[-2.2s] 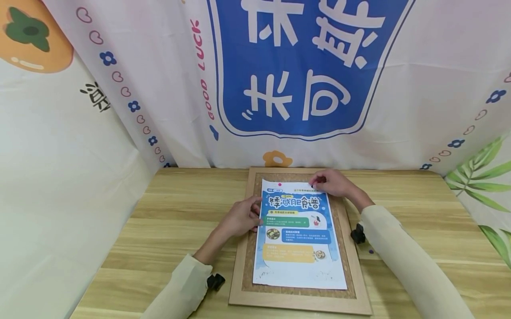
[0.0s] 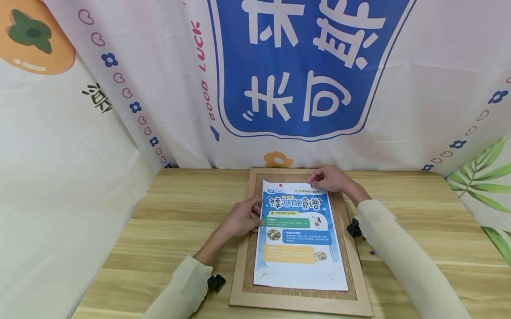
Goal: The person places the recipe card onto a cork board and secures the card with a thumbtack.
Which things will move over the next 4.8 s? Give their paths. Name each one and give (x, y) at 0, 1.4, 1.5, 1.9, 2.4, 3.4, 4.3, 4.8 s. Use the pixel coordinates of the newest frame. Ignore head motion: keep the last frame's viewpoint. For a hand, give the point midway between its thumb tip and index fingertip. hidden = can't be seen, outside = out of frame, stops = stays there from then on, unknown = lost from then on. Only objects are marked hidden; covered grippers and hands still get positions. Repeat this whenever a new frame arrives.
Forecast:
right hand: (303, 184) (302, 183) (302, 182) (302, 182) (304, 181) (327, 194) (348, 222) (355, 231)

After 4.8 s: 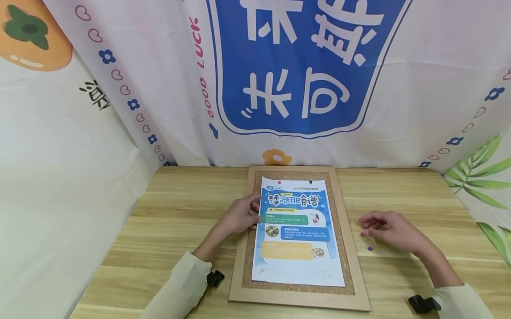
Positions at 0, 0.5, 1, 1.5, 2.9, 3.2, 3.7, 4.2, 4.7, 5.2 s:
pink thumbtack: (363, 234) (363, 234) (362, 234) (363, 235) (360, 236) (356, 237) (348, 239) (335, 243) (322, 246) (309, 254)
right hand: (354, 228) (355, 232) (353, 234) (352, 236) (352, 236) (347, 238) (338, 239) (326, 241) (314, 245) (300, 252)

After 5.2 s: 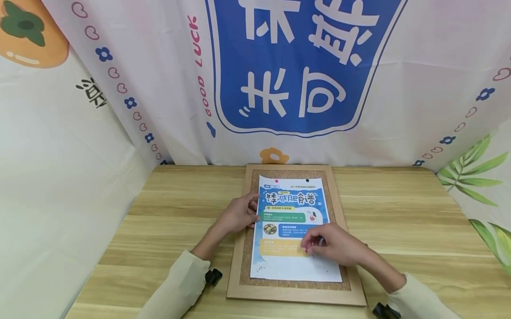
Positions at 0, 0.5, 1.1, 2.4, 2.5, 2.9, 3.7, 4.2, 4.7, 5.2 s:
pink thumbtack: (306, 251) (291, 257) (278, 262) (261, 268) (261, 269) (260, 269) (259, 267) hidden hidden hidden
right hand: (297, 249) (284, 258) (269, 263) (254, 270) (254, 270) (254, 269) stops

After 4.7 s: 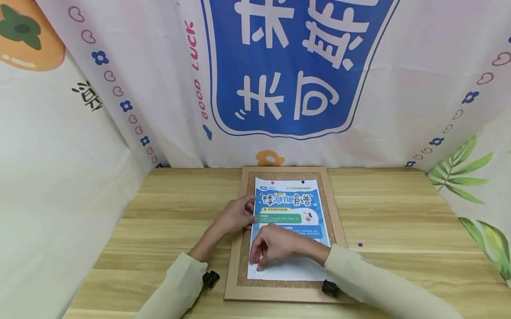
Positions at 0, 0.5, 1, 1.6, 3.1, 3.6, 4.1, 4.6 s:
right hand: (248, 267) (248, 267) (249, 267) (255, 266) (304, 260) (320, 253) (340, 248) (349, 246)

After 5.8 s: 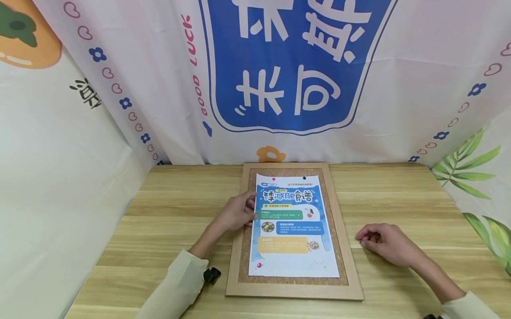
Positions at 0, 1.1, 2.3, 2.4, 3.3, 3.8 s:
purple-blue thumbtack: (360, 241) (352, 250) (336, 260) (334, 261) (327, 266) (326, 267)
right hand: (351, 242) (343, 251) (328, 259) (326, 260) (319, 266) (318, 267)

